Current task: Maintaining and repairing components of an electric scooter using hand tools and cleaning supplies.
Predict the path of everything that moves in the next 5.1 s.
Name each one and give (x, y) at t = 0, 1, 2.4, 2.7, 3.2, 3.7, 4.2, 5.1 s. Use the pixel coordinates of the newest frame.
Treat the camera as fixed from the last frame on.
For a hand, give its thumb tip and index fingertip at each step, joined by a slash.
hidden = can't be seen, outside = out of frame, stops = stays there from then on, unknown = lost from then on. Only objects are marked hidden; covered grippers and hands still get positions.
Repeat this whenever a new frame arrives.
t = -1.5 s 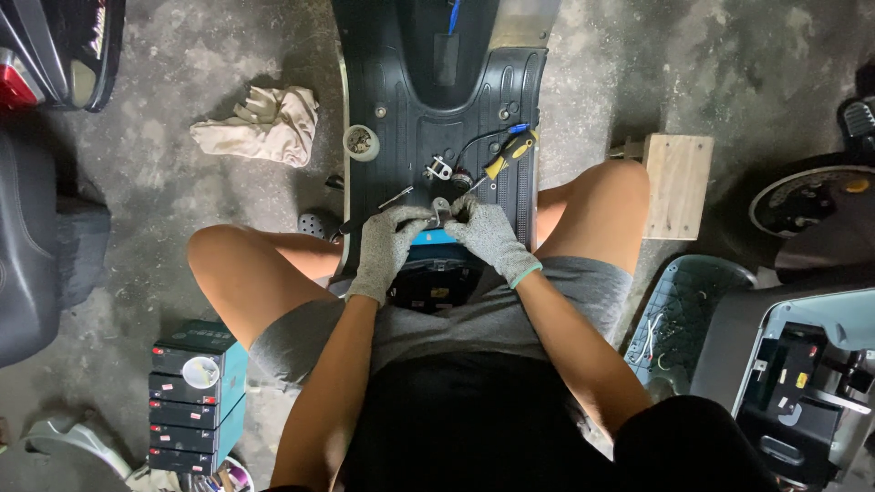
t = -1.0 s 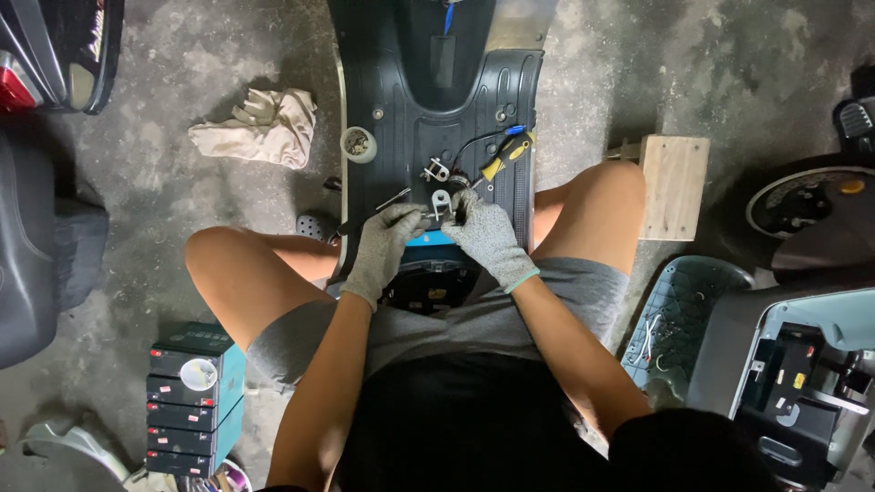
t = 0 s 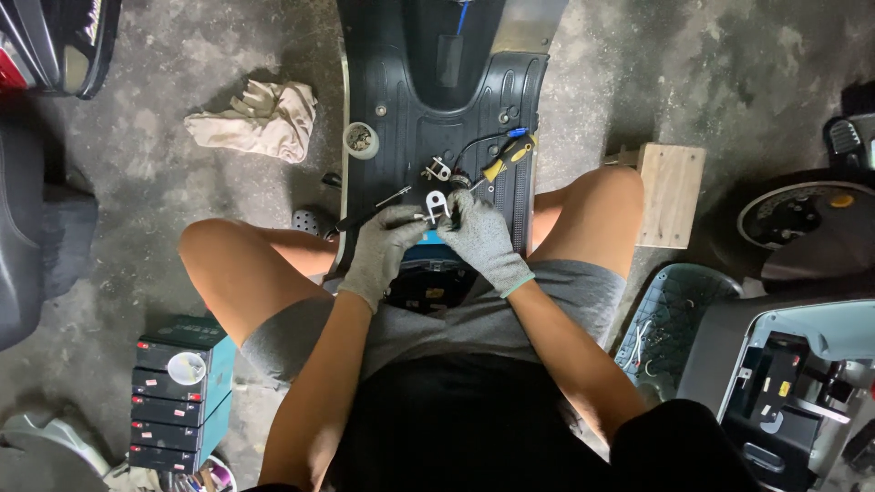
right hand: (441, 223)/(453, 201) (443, 224)/(453, 207) (446, 220)/(456, 210) (451, 214)/(446, 204) (455, 208)/(455, 199) (451, 208)/(451, 197) (452, 205)/(453, 195) (454, 192)/(461, 224)

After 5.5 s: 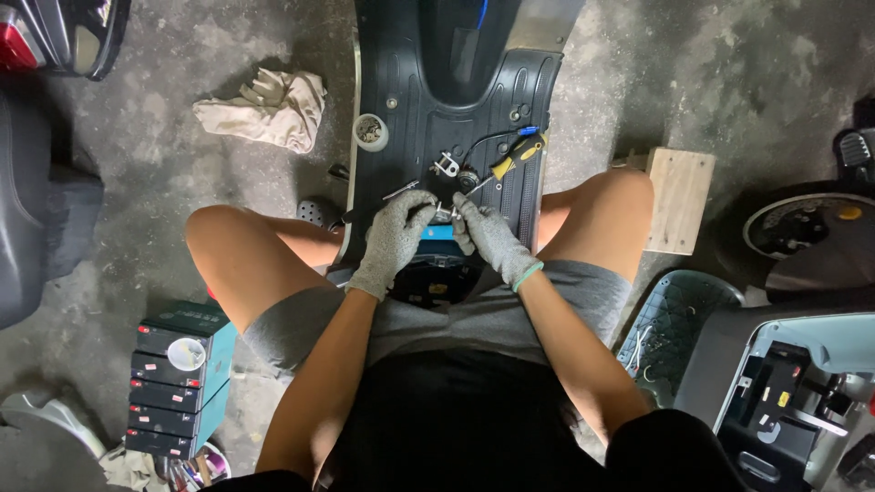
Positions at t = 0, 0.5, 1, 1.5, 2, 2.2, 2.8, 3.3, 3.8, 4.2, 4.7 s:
left hand: (433, 211)/(430, 200) (434, 214)/(431, 204) (426, 211)/(428, 200) (419, 206)/(425, 199) (426, 207)/(426, 199) (428, 206)/(425, 198) (431, 208)/(430, 201) (436, 213)/(436, 206) (421, 217)/(424, 213) (429, 224)/(435, 222) (422, 222)/(429, 222)
right hand: (457, 196)/(461, 227) (460, 207)/(464, 216) (457, 215)/(457, 207) (456, 214)/(456, 204) (462, 212)/(458, 203) (464, 210)/(459, 204) (470, 203)/(466, 226) (468, 199)/(461, 234) (461, 210)/(457, 215) (458, 219)/(462, 210) (462, 221)/(464, 208)

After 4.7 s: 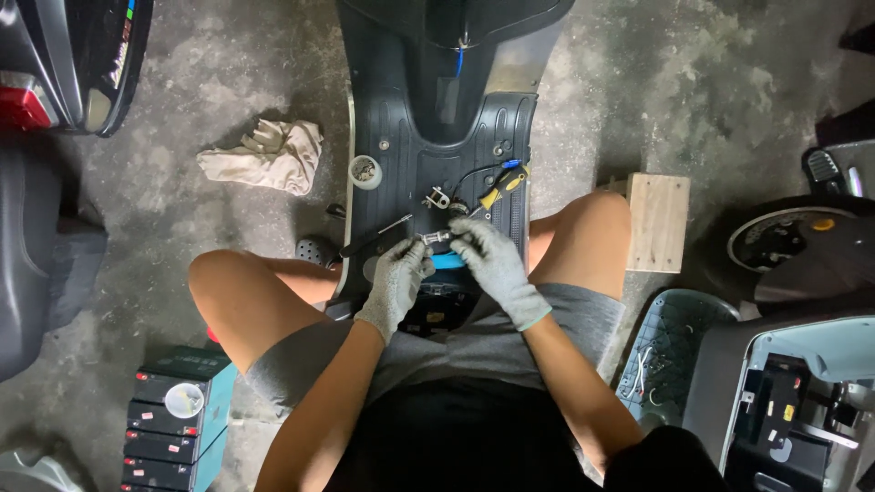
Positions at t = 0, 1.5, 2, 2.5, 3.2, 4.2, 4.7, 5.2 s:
metal U-shaped bracket with bolt: (436, 238) hidden hidden hidden hidden (468, 270) (389, 240) (416, 209)
metal U-shaped bracket with bolt: (437, 200) (437, 200) (437, 200) (437, 200) (437, 200) (437, 200) (437, 200) (441, 224)
right hand: (459, 239)/(460, 227) (459, 262)/(460, 246) (462, 264)/(467, 248) (434, 248)/(442, 245) (448, 267)/(455, 268) (427, 290)/(428, 288) (435, 297)/(445, 296) (434, 291)/(446, 292)

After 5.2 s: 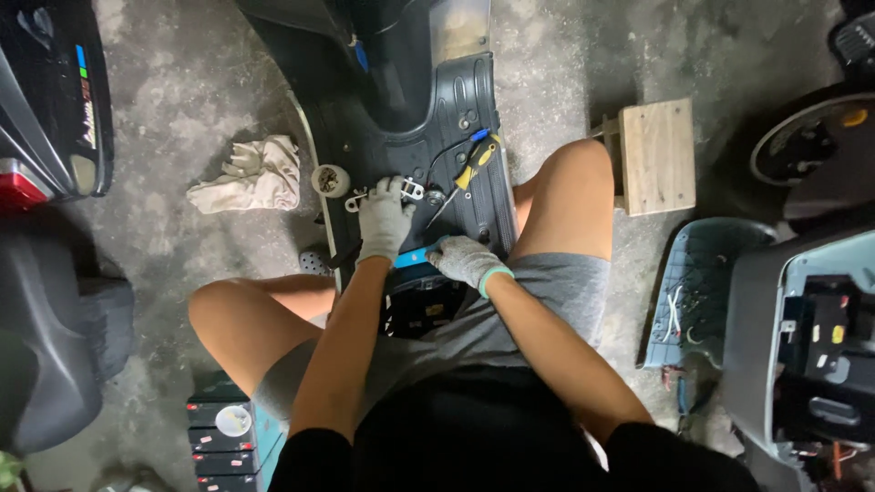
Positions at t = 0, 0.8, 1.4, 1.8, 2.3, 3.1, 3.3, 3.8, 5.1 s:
metal U-shaped bracket with bolt: (412, 190) (364, 150) stops
black-handled screwdriver: (371, 229) (371, 229) (366, 220) (449, 217) (458, 213) hidden hidden hidden hidden
left hand: (412, 206)/(401, 179) (369, 187)/(362, 188) (368, 240)/(351, 235) (447, 229)/(435, 219) (454, 225)/(438, 222) (463, 225)/(451, 225) (467, 216)/(462, 219) (349, 215)/(335, 217) (338, 224)/(339, 219)
right hand: (427, 256)/(442, 255) (431, 252)/(444, 251) (411, 298)/(428, 297) (406, 306)/(412, 302) (398, 300)/(400, 291) (400, 293)/(401, 285) (405, 288)/(403, 283) (414, 232)/(414, 208) (411, 222)/(415, 204)

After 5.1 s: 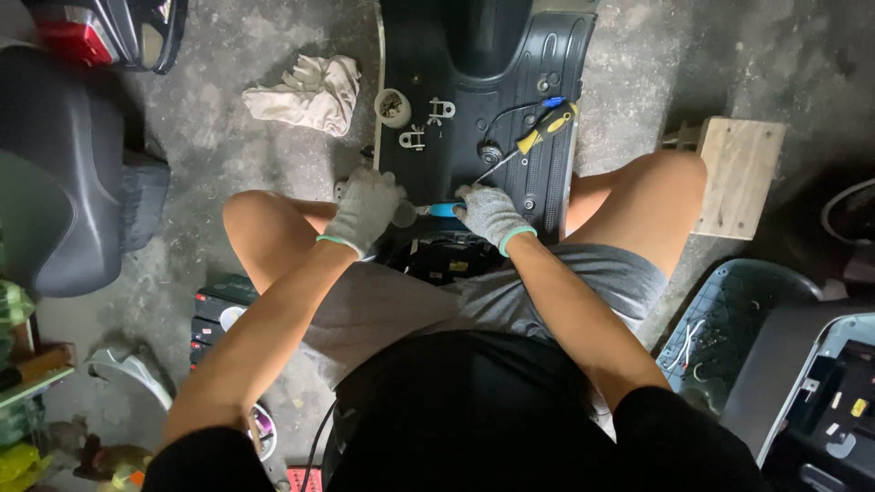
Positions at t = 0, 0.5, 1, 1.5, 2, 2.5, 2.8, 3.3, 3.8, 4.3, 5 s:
blue utility knife: (442, 209) (439, 214) (439, 210) (453, 199) (451, 194) (443, 188) (440, 196) (440, 223) (450, 232) (467, 218) (481, 222)
left hand: (386, 199)/(386, 195) (391, 195)/(391, 190) (403, 191)/(385, 197) (391, 200)/(395, 198) (392, 200)/(391, 199) (393, 207)/(385, 205) (394, 210)/(390, 208) (391, 213)/(378, 219) (397, 221)/(388, 217) (529, 107)/(514, 94) (528, 103)/(515, 93)
right hand: (454, 211)/(460, 194) (456, 216)/(460, 198) (469, 206)/(474, 205) (478, 200)/(470, 226) (470, 215)/(465, 217) (468, 209)/(462, 205) (465, 224)/(461, 199) (465, 235)/(467, 216) (463, 245)/(461, 225) (456, 238)/(459, 220) (453, 240)/(460, 227)

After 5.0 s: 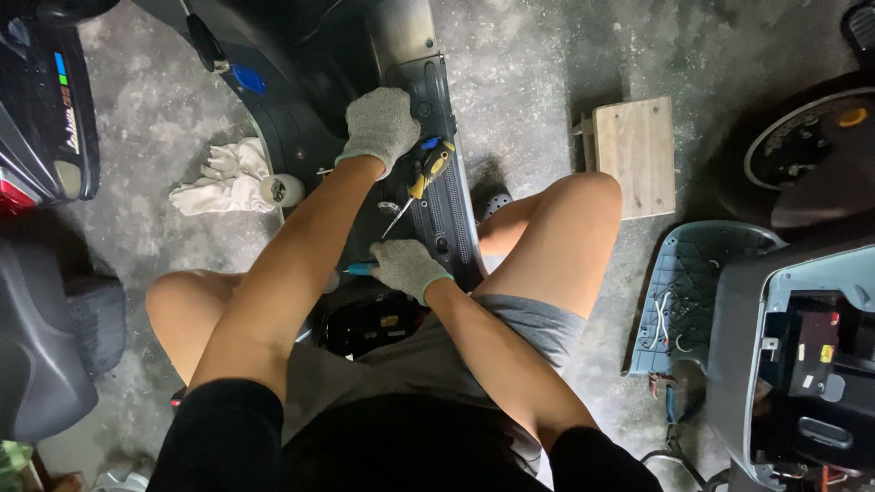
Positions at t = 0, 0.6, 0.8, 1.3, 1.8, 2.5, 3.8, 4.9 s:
left hand: (414, 124)/(401, 114) (412, 108)/(411, 105) (415, 103)/(417, 103) (427, 125)/(420, 122) (436, 126)/(426, 120) (432, 116)/(427, 117) stops

